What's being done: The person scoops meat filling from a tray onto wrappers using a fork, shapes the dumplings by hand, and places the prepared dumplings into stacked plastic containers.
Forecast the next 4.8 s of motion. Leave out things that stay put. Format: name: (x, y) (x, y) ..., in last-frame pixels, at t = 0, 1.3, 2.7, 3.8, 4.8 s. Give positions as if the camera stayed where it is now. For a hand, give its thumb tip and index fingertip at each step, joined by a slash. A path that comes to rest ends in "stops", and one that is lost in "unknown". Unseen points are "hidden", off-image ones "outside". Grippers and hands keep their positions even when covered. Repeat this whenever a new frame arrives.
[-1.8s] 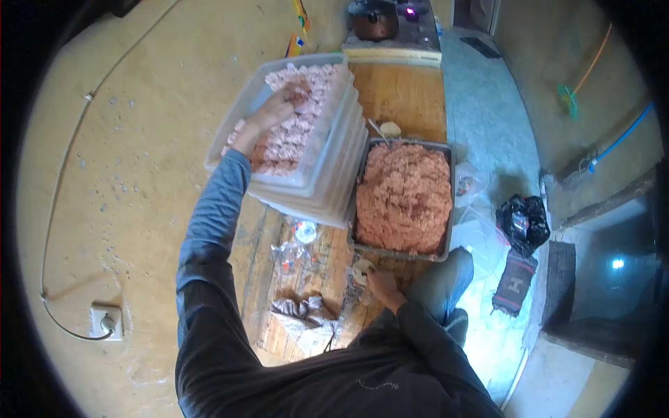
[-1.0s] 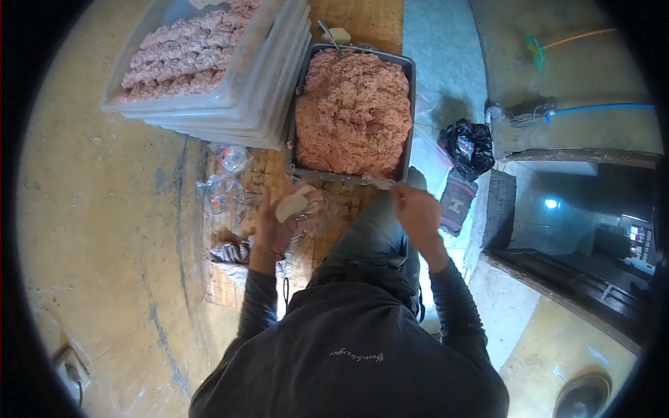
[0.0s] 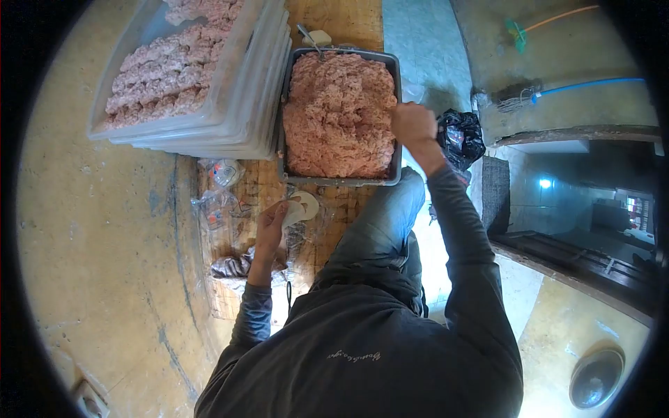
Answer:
metal fork with black handle: hidden (345, 172) (373, 171) (345, 169) (331, 176)
round dumpling wrapper with meat filling: (294, 211) (318, 151) (318, 154) (321, 170) (304, 172)
left hand: (285, 204)/(297, 201) (311, 145)/(326, 137) (313, 151)/(321, 141) (311, 162)/(327, 153) (296, 177)/(319, 158)
right hand: (401, 115)/(403, 117) (368, 194)/(358, 175) (378, 181)/(378, 182) (356, 174)/(360, 177) (341, 181)/(344, 183)

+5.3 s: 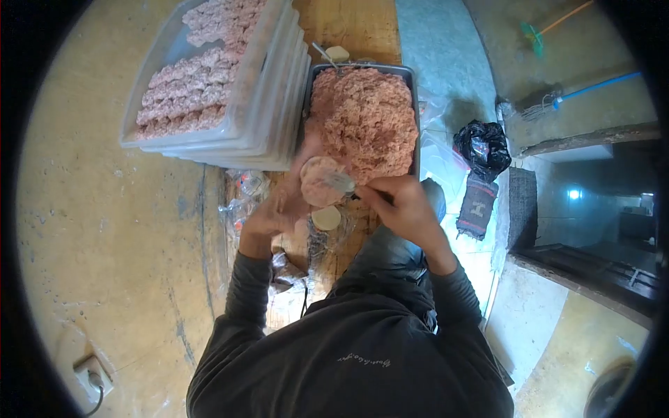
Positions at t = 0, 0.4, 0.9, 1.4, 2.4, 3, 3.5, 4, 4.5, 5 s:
metal fork with black handle: (350, 186) (354, 182) (346, 194) (345, 198) (352, 194) (333, 208) (346, 201) (346, 201) (350, 203) (346, 207)
round dumpling wrapper with meat filling: (322, 181) (329, 173) (317, 193) (314, 190) (310, 180) (303, 194) (325, 193) (327, 194) (330, 200) (326, 201)
left hand: (302, 206)/(333, 152) (344, 182)/(335, 158) (346, 206)/(337, 195) (352, 208)/(338, 169) (329, 195)/(330, 176) (333, 228)/(348, 177) (337, 208)/(339, 188) (340, 211)/(337, 190) (345, 216)/(341, 194) (346, 215)/(351, 187)
right hand: (363, 193)/(365, 195) (365, 192)/(369, 195) (362, 194)/(363, 195) (360, 205)/(357, 205) (365, 203)/(370, 204) (345, 221)/(349, 221) (357, 206)/(363, 205) (351, 206)/(367, 213) (362, 209)/(374, 213) (358, 213)/(371, 217)

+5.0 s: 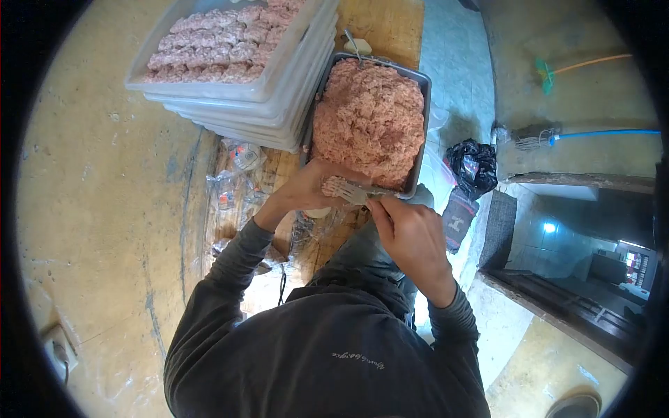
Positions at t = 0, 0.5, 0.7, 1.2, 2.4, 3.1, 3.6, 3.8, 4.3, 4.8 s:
metal fork with black handle: (361, 196) (369, 209) (368, 209) (362, 198) (370, 205) (377, 186) (420, 161) (412, 177) (411, 188) (412, 182)
round dumpling wrapper with meat filling: (333, 187) (344, 188) (346, 187) (345, 186) (345, 184) (338, 173) (347, 138) (340, 141) outside hidden
left hand: (352, 205)/(361, 178) (360, 214)/(356, 193) (361, 216)/(357, 193) (359, 208)/(356, 189) (365, 202)/(360, 186) (374, 170)/(367, 136) (357, 157)/(353, 116) (345, 163)/(350, 114) outside (256, 2)/outside
right hand: (373, 204)/(382, 211) (385, 219)/(397, 231) (385, 220)/(397, 233) (379, 206)/(391, 214) (390, 214)/(397, 222) (385, 200)/(392, 209) (430, 189)/(424, 183) (424, 203)/(422, 190) (416, 193)/(421, 196) (422, 185)/(425, 189)

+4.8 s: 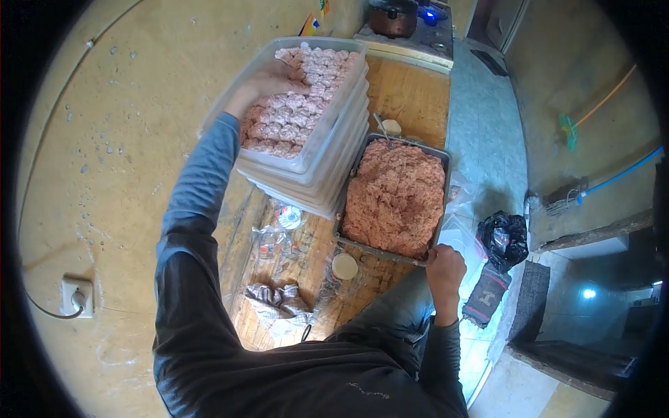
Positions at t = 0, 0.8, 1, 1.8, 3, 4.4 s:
left hand: (300, 90)/(299, 82) (304, 65)/(308, 56) (291, 56)/(285, 46) (329, 285)/(352, 259) (357, 276)/(342, 262) (337, 276)/(335, 261)
right hand: (433, 251)/(435, 255) (474, 258)/(481, 252) (452, 335)/(454, 341) (433, 363)/(441, 364) (422, 367)/(429, 369) (451, 323)/(445, 319)

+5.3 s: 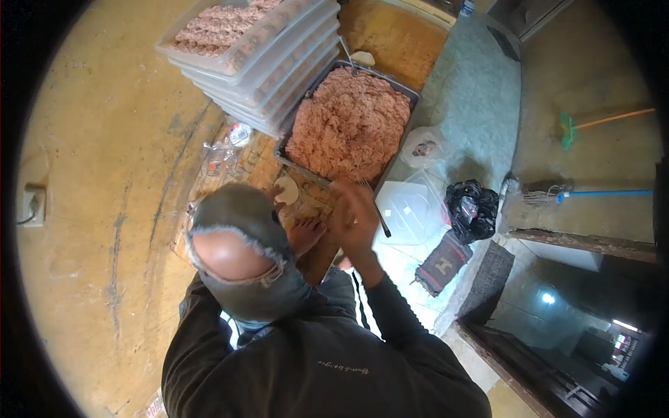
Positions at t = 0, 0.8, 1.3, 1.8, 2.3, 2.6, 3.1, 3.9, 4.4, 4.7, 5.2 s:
metal fork with black handle: (378, 216) (378, 216) (388, 151) (384, 131) (349, 130) (328, 149) (330, 170) (367, 142) (331, 165) (339, 160) (335, 152)
round dumpling wrapper with meat filling: (286, 190) (293, 189) (284, 181) (283, 187) (278, 147) (293, 136) (288, 134) (294, 136) (300, 147) (292, 137) (302, 139)
left hand: (279, 208)/(280, 191) (285, 196)/(289, 187) (286, 181)/(285, 175) (282, 193)/(293, 185) (265, 149)/(267, 145) (281, 127)/(296, 128) (282, 132)/(294, 127) (285, 134)/(296, 130) (299, 143)/(312, 140) (293, 130)/(301, 129) (297, 132)/(308, 125)
right hand: (343, 200)/(338, 184) (376, 204)/(391, 198) (381, 149)/(383, 156) (374, 125)/(381, 132) (340, 126)/(341, 120) (320, 159)/(317, 136) (322, 180)/(318, 160) (363, 135)/(365, 135) (329, 156)/(331, 158) (337, 160)/(341, 160) (326, 156)/(331, 153)

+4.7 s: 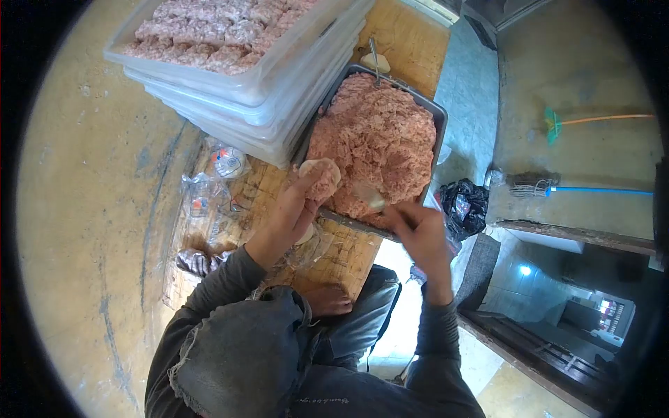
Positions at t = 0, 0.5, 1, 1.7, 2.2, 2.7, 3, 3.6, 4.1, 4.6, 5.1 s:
metal fork with black handle: (376, 202) (373, 194) (393, 216) (404, 217) (364, 206) (340, 218) (350, 209) (357, 217) (368, 225) (358, 231) (375, 215)
round dumpling wrapper with meat filling: (320, 179) (340, 186) (339, 191) (331, 190) (345, 199) (330, 195) (336, 196) (345, 203) (310, 213) (317, 198) (311, 181)
left hand: (323, 171)/(330, 166) (337, 180)/(345, 166) (338, 187)/(345, 176) (328, 180)/(339, 173) (342, 194)/(353, 187) (325, 190)/(338, 184) (329, 189)/(341, 180) (349, 223)/(353, 200) (323, 227)/(343, 207) (345, 234)/(336, 200) (343, 211)/(333, 191)
right hand: (390, 213)/(392, 211) (377, 210)/(381, 205) (400, 232)/(399, 230) (409, 227)/(408, 234) (369, 218)/(370, 215) (351, 227)/(354, 228) (356, 218)/(359, 223) (357, 230)/(363, 253) (369, 242)/(369, 235) (365, 243)/(364, 236) (377, 239)/(377, 226)

